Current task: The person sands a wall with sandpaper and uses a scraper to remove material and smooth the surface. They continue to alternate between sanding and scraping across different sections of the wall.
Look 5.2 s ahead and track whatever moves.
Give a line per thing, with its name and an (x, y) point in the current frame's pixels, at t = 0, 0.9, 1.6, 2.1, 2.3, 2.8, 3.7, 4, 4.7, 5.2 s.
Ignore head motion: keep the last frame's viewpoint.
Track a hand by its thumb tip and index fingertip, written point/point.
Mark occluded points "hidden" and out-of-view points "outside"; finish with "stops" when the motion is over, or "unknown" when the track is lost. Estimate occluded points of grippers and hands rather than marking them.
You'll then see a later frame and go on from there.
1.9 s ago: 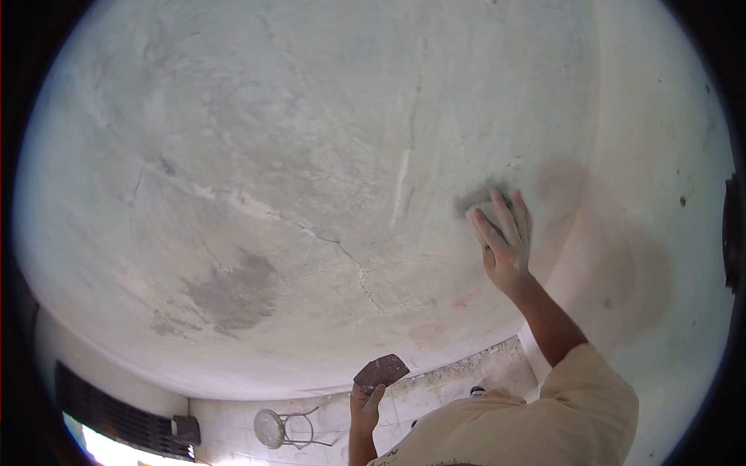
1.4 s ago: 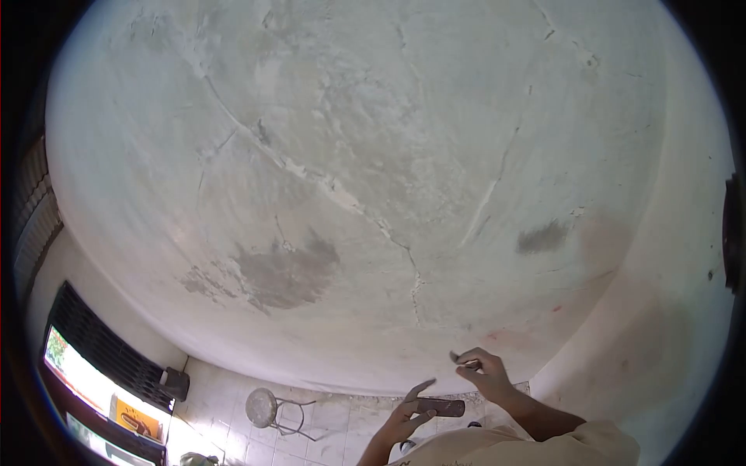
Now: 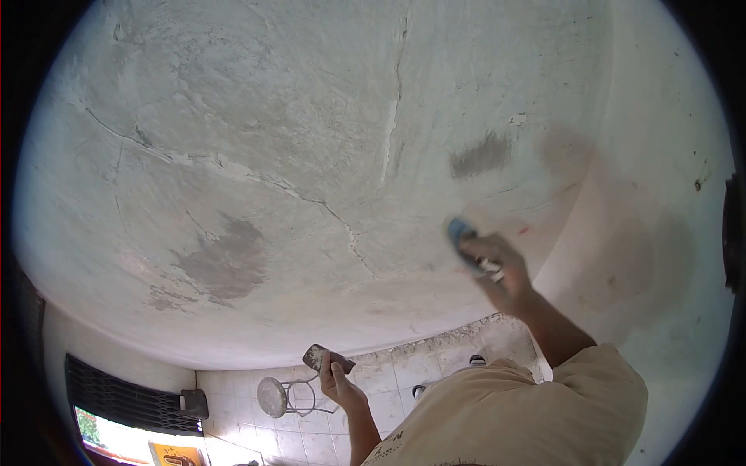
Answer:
folded blue-backed sandpaper: (472, 247) (491, 151) (463, 287) (408, 307) (371, 329) (275, 369) (217, 391) (197, 371) (172, 400) (166, 427)
folded dark brown sandpaper: (328, 360) (362, 339) (384, 323) (369, 352) (340, 374) (272, 412) (236, 435) (219, 429) (212, 457) outside
left hand: (333, 364)/(326, 352) (361, 342)/(372, 341) (395, 331)/(378, 313) (374, 359)/(367, 357) (348, 378)/(339, 382) (277, 408)/(275, 407) (233, 431)/(234, 427) (216, 424)/(218, 422) (209, 456)/(210, 454) outside
right hand: (476, 271)/(466, 245) (489, 170)/(472, 144) (467, 305)/(465, 291) (414, 320)/(411, 309) (378, 342)/(374, 331) (282, 379)/(280, 372) (221, 396)/(220, 392) (202, 376)/(199, 372) (176, 403)/(173, 400) (170, 431)/(168, 428)

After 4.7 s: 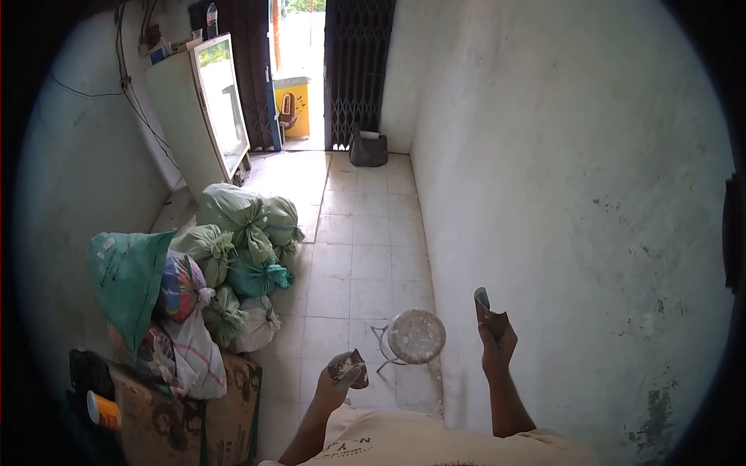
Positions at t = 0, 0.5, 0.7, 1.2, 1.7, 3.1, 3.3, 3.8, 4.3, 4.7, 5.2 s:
folded blue-backed sandpaper: (486, 311) (401, 253) (408, 235) (493, 170) (515, 165) (518, 163) (526, 166) (558, 168) (563, 176) stops
folded dark brown sandpaper: (351, 369) (280, 323) (280, 309) (312, 235) (349, 194) (368, 158) (378, 159) (414, 160) (436, 167) (447, 168) (450, 170)
left hand: (355, 369)/(354, 357) (272, 310)/(286, 309) (279, 293)/(291, 294) (321, 230)/(324, 230) (355, 192)/(356, 195) (374, 157)/(375, 161) (384, 157)/(386, 161) (420, 158)/(420, 162) (440, 165)/(441, 170) (449, 163)/(450, 172) (453, 164)/(454, 173)
right hand: (482, 325)/(485, 315) (398, 269)/(401, 260) (401, 248)/(408, 241) (485, 179)/(491, 176) (505, 172)/(510, 170) (508, 166)/(517, 160) (516, 169)/(526, 162) (550, 169)/(562, 164) (553, 177)/(565, 171) (553, 183)/(564, 174) unknown

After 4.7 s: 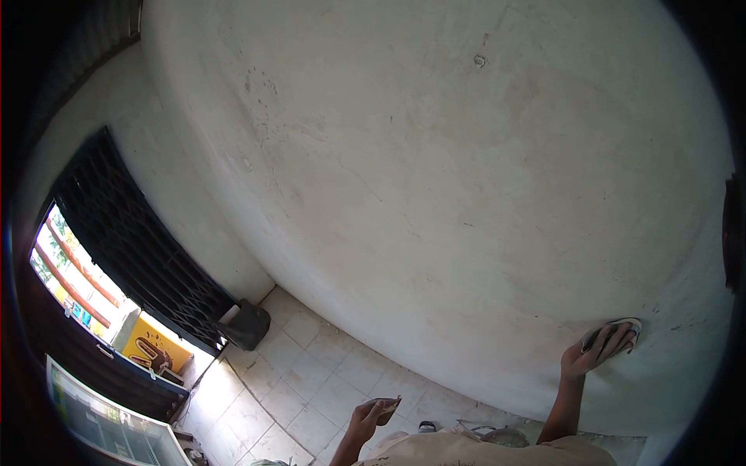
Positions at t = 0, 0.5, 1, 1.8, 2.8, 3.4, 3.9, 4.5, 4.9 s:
folded dark brown sandpaper: (387, 409) (390, 402) (392, 394) (395, 384) (394, 389) (400, 385) (408, 377) (412, 371) hidden
left hand: (382, 401)/(393, 401) (386, 394)/(397, 395) (390, 386)/(401, 389) (395, 379)/(404, 382) (398, 371)/(389, 386) (403, 370)/(391, 381) (412, 362)/(401, 373) (418, 358)/(401, 366) unknown

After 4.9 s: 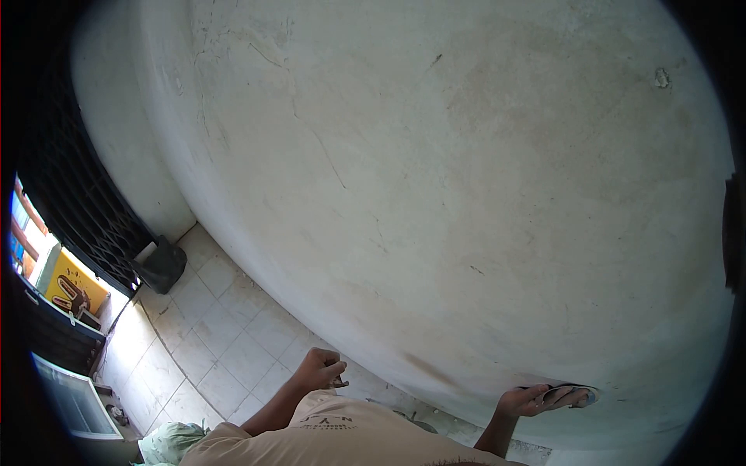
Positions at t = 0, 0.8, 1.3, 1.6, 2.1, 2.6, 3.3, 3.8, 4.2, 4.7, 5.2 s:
folded blue-backed sandpaper: (571, 395) (572, 395) (571, 396) (570, 396) (569, 397) (568, 397) (569, 398) (553, 390) (559, 387) (553, 380) (550, 376)
folded dark brown sandpaper: hidden hidden (330, 386) (330, 390) (322, 392) (311, 399) (306, 395) (306, 394) (292, 392) (288, 384) (278, 364)
right hand: (547, 390)/(576, 385) (547, 391)/(574, 385) (547, 391)/(574, 386) (549, 391)/(576, 386) (549, 391)/(576, 386) (548, 392)/(576, 387) (547, 391)/(574, 388) (528, 392)/(558, 379) (534, 390)/(565, 374) (519, 376)/(549, 363) (519, 364)/(554, 362)

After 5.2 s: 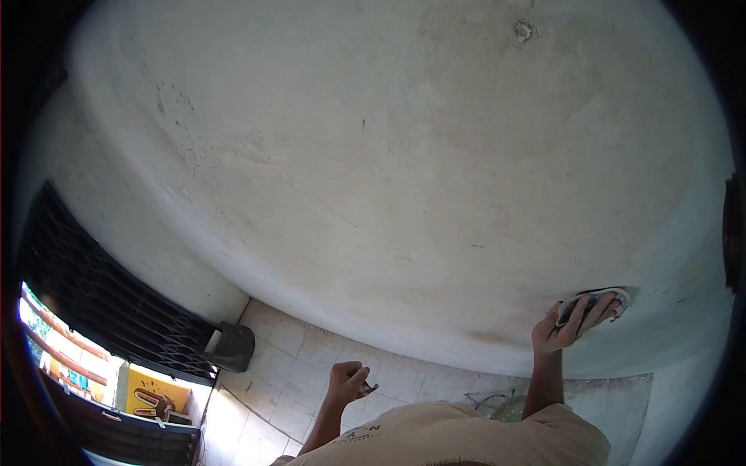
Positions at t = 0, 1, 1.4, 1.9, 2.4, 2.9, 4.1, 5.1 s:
folded blue-backed sandpaper: (593, 306) (575, 310) (499, 302) (486, 297) (461, 289) (465, 284) (432, 288) (264, 336)
folded dark brown sandpaper: (366, 387) (341, 307) (340, 309) (339, 307) (338, 310) (284, 301) (251, 268) (254, 347)
left hand: (365, 369)/(357, 381) (350, 278)/(345, 300) (348, 282)/(343, 303) (348, 283)/(338, 303) (347, 285)/(339, 305) (290, 275)/(281, 292) (254, 245)/(250, 263) (268, 339)/(270, 334)
right hand: (563, 307)/(590, 293) (537, 310)/(570, 294) (465, 304)/(482, 285) (445, 298)/(461, 276) (434, 293)/(434, 280) (429, 292)/(423, 291) (408, 288)/(431, 270) (262, 345)/(270, 337)

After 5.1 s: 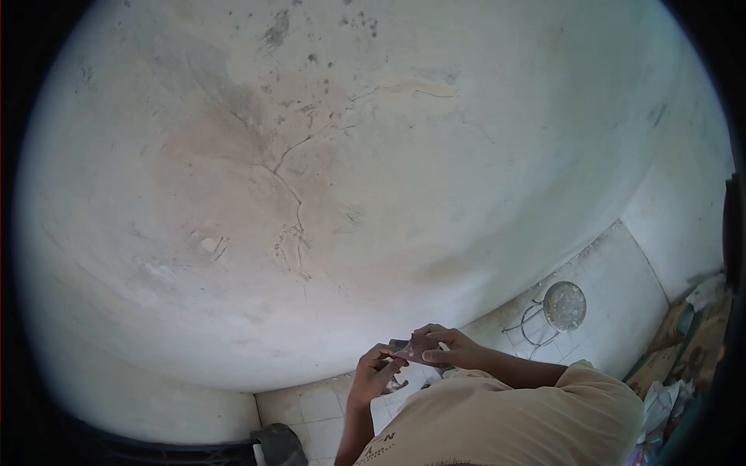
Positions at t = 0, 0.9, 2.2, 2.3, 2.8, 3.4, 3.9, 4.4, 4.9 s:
folded blue-backed sandpaper: (413, 348) (494, 317) (575, 178) (568, 192) (592, 171) (557, 215) (552, 258) (533, 299) (519, 309)
folded dark brown sandpaper: (394, 382) (456, 340) (480, 243) (480, 243) (480, 245) (478, 246) (539, 273) (526, 306) (507, 319)
left hand: (402, 361)/(400, 353) (466, 321)/(470, 310) (470, 220)/(471, 220) (470, 219)/(471, 220) (469, 219)/(469, 221) (467, 219)/(468, 219) (551, 279)/(538, 245) (543, 321)/(531, 274) (528, 330)/(515, 289)
right hand: (424, 354)/(415, 347) (489, 332)/(486, 322) (574, 188)/(576, 171) (567, 204)/(569, 185) (588, 176)/(588, 173) (557, 226)/(553, 215) (552, 254)/(543, 262) (538, 279)/(523, 289) (530, 296)/(511, 303)

